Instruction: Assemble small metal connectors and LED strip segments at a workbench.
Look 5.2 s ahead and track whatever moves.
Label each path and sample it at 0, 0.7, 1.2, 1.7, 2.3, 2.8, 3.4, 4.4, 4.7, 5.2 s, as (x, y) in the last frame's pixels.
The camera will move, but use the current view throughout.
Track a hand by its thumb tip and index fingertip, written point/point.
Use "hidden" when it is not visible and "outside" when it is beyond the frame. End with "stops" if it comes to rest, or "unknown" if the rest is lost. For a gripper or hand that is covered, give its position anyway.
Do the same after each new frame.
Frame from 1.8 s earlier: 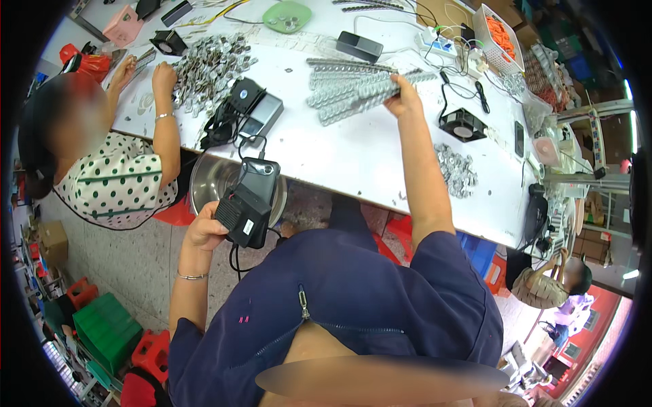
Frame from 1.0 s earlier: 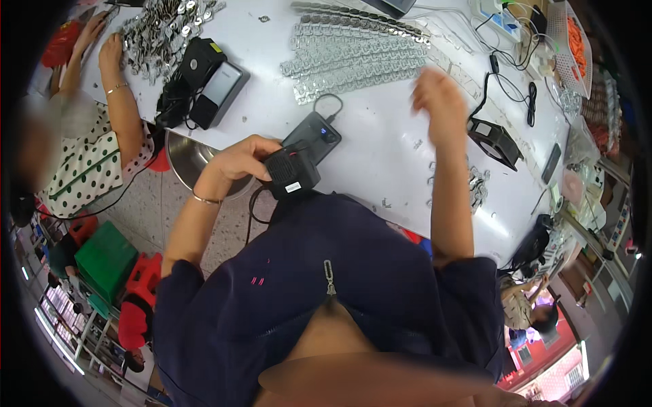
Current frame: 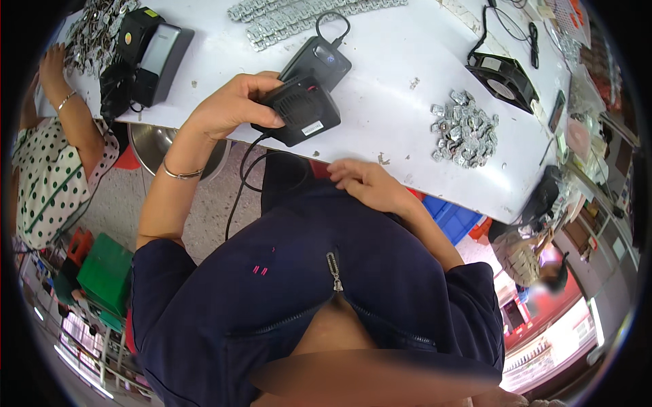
black power bank: (316, 69) (309, 89) stops
small black vented device with cable: (302, 110) (248, 91) (254, 95) stops
left hand: (276, 121)/(292, 103) (220, 113)/(216, 97) (221, 132)/(200, 94) (193, 126)/(153, 81) (267, 56)/outside (294, 15)/outside outside outside outside outside
right hand: (353, 180)/(333, 165) (369, 165)/(362, 153) (372, 142)/(366, 131) (399, 176)/(400, 166) (394, 163)/(394, 152) (392, 152)/(394, 138) (454, 219)/(454, 204) (466, 219)/(469, 204) (480, 209)/(485, 193) outside

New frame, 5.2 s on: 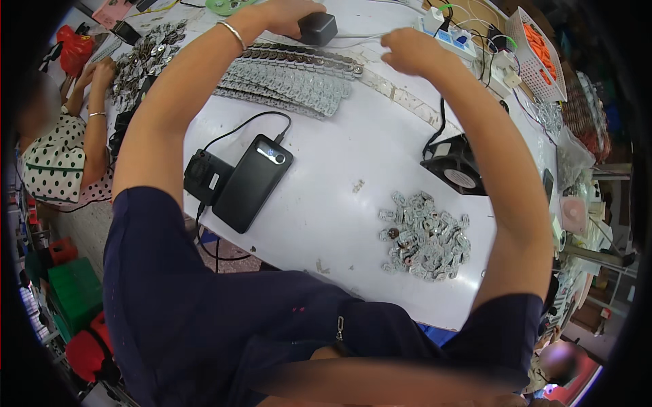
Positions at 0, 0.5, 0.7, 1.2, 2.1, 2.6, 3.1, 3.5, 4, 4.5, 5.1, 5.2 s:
black rectangular speaker box: (314, 27) (315, 29) (316, 30) (312, 33) (310, 33) (308, 21) (308, 21) (308, 21) (316, 12) (319, 16) (324, 23) (324, 23)
left hand: (299, 34)/(317, 16) (299, 16)/outside (300, 27)/(323, 8) (300, 26)/(320, 12) (305, 28)/(320, 17) (311, 85)/(336, 68) (306, 45)/(299, 40) (320, 29)/(304, 34) (323, 14)/(305, 20) (262, 76)/(277, 42) (255, 54)/(262, 42) (301, 53)/(323, 36)
right hand: (385, 58)/(386, 49) (362, 43)/(367, 44) (358, 49)/(361, 47) (366, 53)/(365, 49) (372, 56)/(366, 55) (525, 258)/(531, 246) (484, 299)/(487, 294) (485, 297)/(488, 293) (480, 288)/(482, 283) (478, 296)/(481, 291) (476, 291)/(479, 286) (481, 280)/(486, 276)

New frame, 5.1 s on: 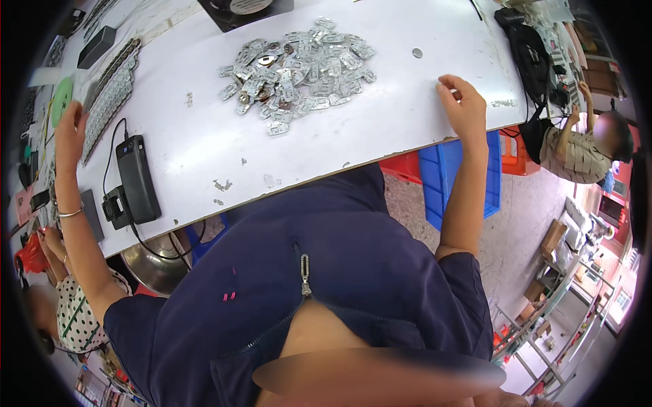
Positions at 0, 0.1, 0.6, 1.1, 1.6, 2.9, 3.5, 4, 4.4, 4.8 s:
single stamped metal strip: hidden hidden (223, 137) (266, 117) (285, 120) (298, 137) (290, 122) (194, 151) (191, 141) (182, 136)
small round metal disc: (417, 53) (417, 53) (421, 58) (342, 88) (314, 102) (310, 129) (300, 104) (305, 76) (298, 66) (281, 40)
left hand: (84, 113)/(82, 104) (87, 86)/(86, 65) (236, 123)/(250, 71) (258, 124)/(285, 100) (286, 115)/(289, 119) (290, 136)/(295, 134) (292, 116)/(294, 125) (286, 93)/(290, 68) (278, 82)/(285, 64) (270, 60)/(264, 44)
right hand: (439, 84)/(441, 78) (434, 69)/(438, 63) (422, 57)/(425, 53) (357, 80)/(349, 68) (327, 100)/(321, 89) (317, 129)/(312, 133) (306, 101)/(308, 113) (309, 79)/(306, 86) (300, 72)/(298, 76) (286, 42)/(282, 48)

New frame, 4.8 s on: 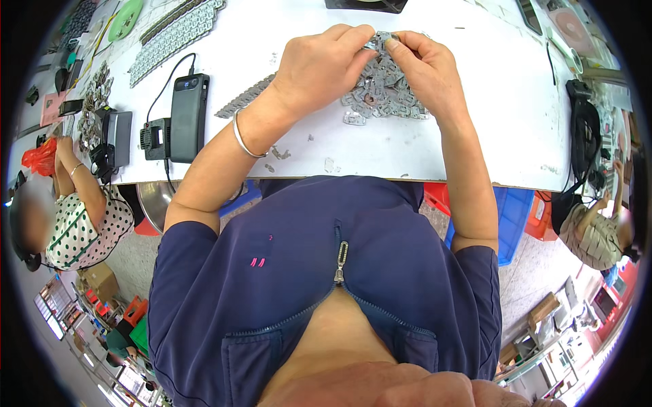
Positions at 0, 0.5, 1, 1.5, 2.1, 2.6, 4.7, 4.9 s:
single stamped metal strip: (257, 92) (253, 88) (282, 75) (291, 94) (242, 111) (376, 94) (274, 78) (287, 81)
small round metal disc: (390, 40) (374, 26) hidden hidden (383, 83) (399, 83) (404, 56) (423, 74)
left hand: (370, 53)/(370, 36) (357, 42)/(356, 22) (367, 52)/(366, 51) (386, 85)/(389, 70) (373, 105)/(400, 68) (373, 99)/(358, 109) (383, 68)/(388, 53) (388, 85)/(400, 67)
right hand: (390, 42)/(382, 46) (371, 29)/(370, 37) (397, 37)/(395, 50) (421, 70)/(412, 71) (382, 89)/(379, 94) (396, 87)/(398, 101) (402, 55)/(394, 63) (421, 77)/(413, 74)

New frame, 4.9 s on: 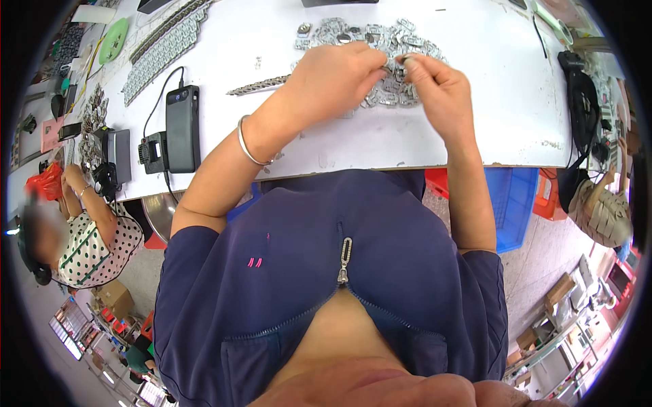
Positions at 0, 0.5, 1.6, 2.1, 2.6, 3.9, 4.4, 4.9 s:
single stamped metal strip: (273, 83) (358, 76) (250, 67) (242, 64) (244, 63) (350, 63) (343, 63) (234, 82)
small round metal disc: (405, 60) (371, 67) (373, 37) (357, 28) (360, 20) (365, 53) (360, 48) (368, 35)
left hand: (372, 76)/(381, 57) (369, 89)/(396, 45) (348, 42)/(354, 24) (331, 36)/(338, 23) (342, 39)/(338, 25) (356, 82)/(368, 50) (346, 70)/(333, 80) (337, 41)/(341, 25)
right hand: (404, 64)/(396, 62) (373, 73)/(369, 80) (369, 39)/(369, 54) (356, 32)/(356, 45) (358, 24)/(357, 40) (363, 61)/(367, 73) (359, 52)/(361, 71) (364, 37)/(367, 55)

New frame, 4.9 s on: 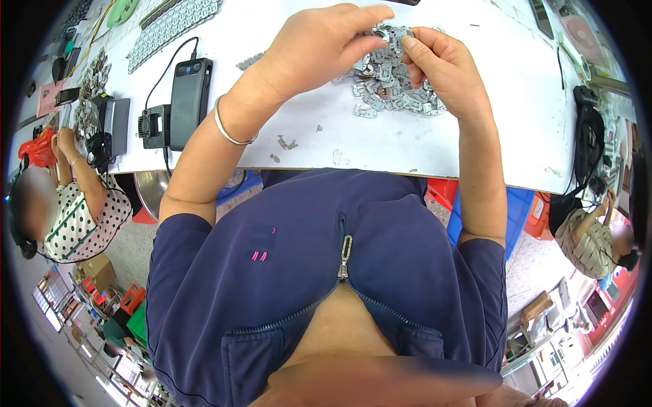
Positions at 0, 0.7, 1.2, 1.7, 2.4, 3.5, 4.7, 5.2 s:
single stamped metal strip: (255, 61) (252, 55) (263, 68) (247, 74) (374, 69) (259, 51) (374, 70) (376, 60)
small round metal disc: (406, 37) (392, 12) (398, 53) (392, 61) (397, 58) (389, 13) (387, 64) (405, 54)
left hand: (376, 37)/(383, 21) (367, 19)/(374, 5) (382, 55)/(387, 36) (379, 82)/(410, 39) (374, 80)/(364, 85) (365, 20)/(371, 7) (379, 86)/(414, 40) (382, 74)/(380, 62)
right hand: (403, 37)/(401, 56) (388, 17)/(382, 25) (404, 55)/(398, 61) (393, 66)/(392, 77) (395, 61)/(391, 74) (386, 17)/(381, 27) (391, 68)/(385, 74) (399, 59)/(399, 71)

